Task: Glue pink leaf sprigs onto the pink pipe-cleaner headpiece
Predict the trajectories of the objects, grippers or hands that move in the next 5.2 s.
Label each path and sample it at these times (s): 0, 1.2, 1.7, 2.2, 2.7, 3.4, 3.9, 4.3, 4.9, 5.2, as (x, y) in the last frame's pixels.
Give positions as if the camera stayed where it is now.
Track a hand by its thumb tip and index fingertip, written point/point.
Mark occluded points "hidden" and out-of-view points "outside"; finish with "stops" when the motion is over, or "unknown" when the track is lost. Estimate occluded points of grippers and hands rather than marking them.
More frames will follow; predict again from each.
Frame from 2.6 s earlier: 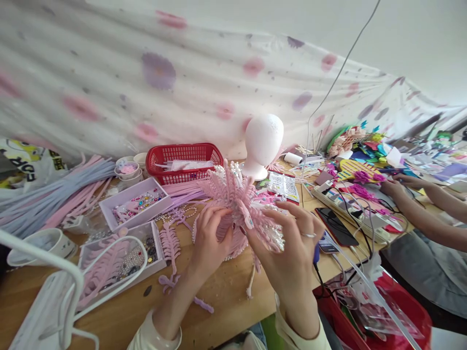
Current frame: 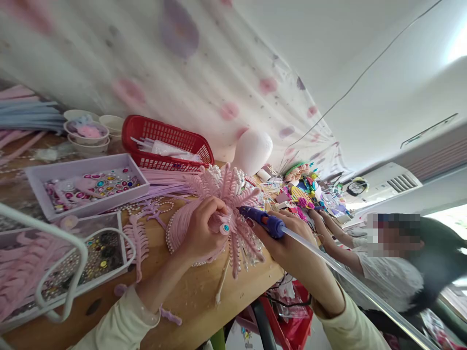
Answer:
pink pipe-cleaner headpiece: (217, 216) (215, 216) (215, 216) (215, 216) (214, 217) (214, 217) (216, 217) (229, 222) (246, 226) (246, 224)
blue hot glue gun: (266, 222) (263, 225) (267, 224) (261, 226) (266, 225) (265, 224) (299, 231) (341, 267) (285, 258) (283, 257)
pink leaf sprig with blue gem: (223, 224) (223, 224) (223, 223) (223, 223) (223, 223) (223, 223) (223, 223) (226, 216) (239, 211) (242, 205)
left hand: (224, 224)/(225, 219) (224, 225)/(225, 219) (225, 225)/(224, 219) (224, 225)/(224, 219) (224, 225)/(225, 218) (225, 225)/(224, 219) (226, 223)/(224, 219) (227, 219)/(227, 212) (239, 213)/(240, 207) (242, 210)/(242, 202)
right hand: (253, 222)/(269, 238) (250, 223)/(264, 237) (254, 222)/(269, 237) (249, 225)/(264, 240) (254, 224)/(268, 239) (252, 222)/(267, 237) (276, 230)/(280, 239) (328, 253)/(318, 263) (285, 252)/(272, 264) (282, 249)/(269, 259)

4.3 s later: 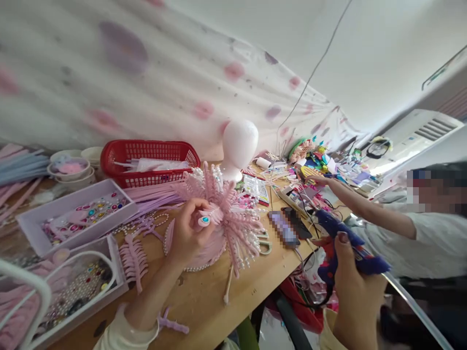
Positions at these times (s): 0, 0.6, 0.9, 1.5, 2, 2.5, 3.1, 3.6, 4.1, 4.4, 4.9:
pink pipe-cleaner headpiece: (213, 222) (231, 222) (232, 221) (231, 222) (224, 221) (212, 223) (210, 220) stops
blue hot glue gun: (349, 245) (296, 245) (295, 244) (285, 239) (280, 235) stops
pink leaf sprig with blue gem: (209, 217) (220, 209) (223, 202) (228, 200) (230, 198) (230, 201) (230, 201) (230, 198) stops
left hand: (211, 219)/(208, 213) (221, 210)/(220, 204) (224, 207)/(222, 199) (228, 206)/(225, 197) (230, 208)/(227, 196) (211, 208)/(213, 205) (210, 206)/(208, 204) (213, 207)/(212, 205) (217, 207)/(211, 207) (221, 204)/(211, 205) (222, 205)/(212, 205)
right hand: (330, 232)/(323, 245) (293, 238)/(284, 254) (289, 236)/(280, 249) (281, 238)/(281, 240) (276, 238)/(284, 224) (244, 208)/(246, 207) (234, 205)/(239, 201) (232, 203)/(237, 193) (236, 199)/(238, 196) (236, 202)/(235, 203) (230, 199)/(236, 203)

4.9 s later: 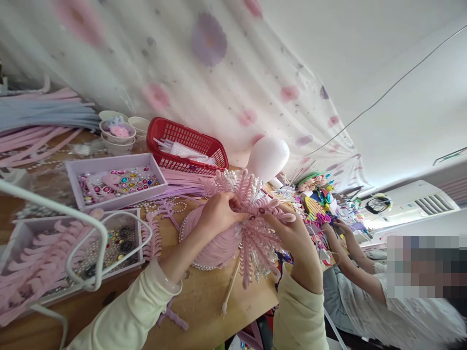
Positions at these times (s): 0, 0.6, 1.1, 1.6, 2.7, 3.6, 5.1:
left hand: (249, 215)/(238, 211) (247, 215)/(238, 209) (234, 213)/(233, 207) stops
right hand: (264, 213)/(266, 219) (265, 208)/(273, 220) (266, 209)/(279, 222) stops

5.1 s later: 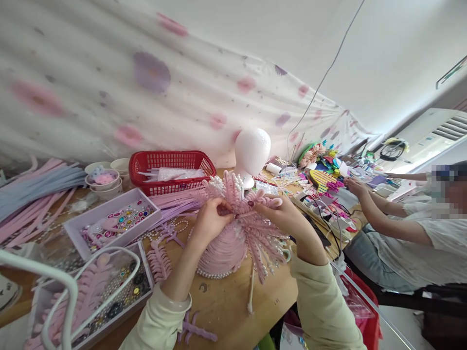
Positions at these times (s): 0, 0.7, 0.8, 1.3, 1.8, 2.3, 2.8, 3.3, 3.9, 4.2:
pink pipe-cleaner headpiece: (235, 228) (234, 228) (233, 228) (234, 228) (230, 228) (225, 227) (213, 239) (207, 237) (219, 240) (228, 243)
left hand: (230, 216)/(231, 211) (221, 207)/(223, 203) (222, 207)/(225, 203) (230, 222)/(244, 218) (215, 209)/(220, 205) (212, 241)/(205, 225) (210, 214)/(207, 213) unknown
right hand: (254, 203)/(269, 211) (278, 204)/(274, 198) (297, 197)/(282, 194) (288, 180)/(257, 198) (319, 245)/(304, 255) (265, 248)/(251, 243) (245, 283)/(235, 259) (211, 348)/(201, 290) outside (244, 337)/(232, 323)

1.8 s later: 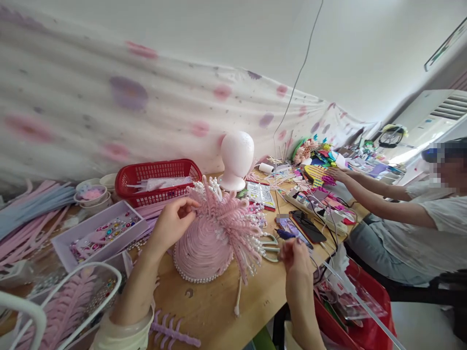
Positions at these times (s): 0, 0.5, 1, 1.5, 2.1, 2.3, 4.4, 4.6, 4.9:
pink pipe-cleaner headpiece: (216, 231) (215, 232) (203, 244) (198, 243) (206, 245) (212, 247) stops
left hand: (193, 214)/(199, 209) (193, 245)/(188, 230) (191, 219)/(192, 218) unknown
right hand: (295, 240)/(284, 251) (247, 248)/(235, 244) (227, 285)/(219, 262) outside/(185, 295) outside (222, 339)/(212, 326) (257, 277)/(250, 275) (259, 278)/(252, 275) (242, 308)/(236, 303)

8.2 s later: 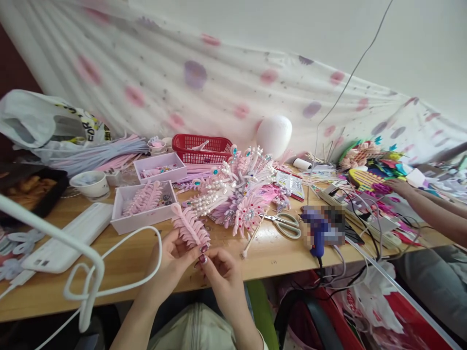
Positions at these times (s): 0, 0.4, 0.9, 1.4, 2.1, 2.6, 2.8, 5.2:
pink pipe-cleaner headpiece: (236, 193) (236, 193) (236, 193) (236, 193) (236, 193) (236, 193) (236, 193) (223, 203)
pink leaf sprig: (190, 227) (191, 228) (189, 229) (190, 228) (187, 228) (169, 191) (175, 197) (195, 186)
left hand: (207, 245)/(198, 235) (208, 237)/(197, 226) (205, 240)/(194, 233) (199, 233)/(195, 226) (205, 238)/(193, 226) (178, 205)/(168, 186) (181, 212)/(171, 194) (197, 184)/(206, 176)
right hand: (203, 255)/(197, 264) (207, 255)/(201, 263) (206, 256)/(200, 261) (203, 253)/(202, 264) (207, 256)/(205, 269) (272, 245)/(259, 250) (308, 250)/(298, 261) (250, 209)/(250, 195)

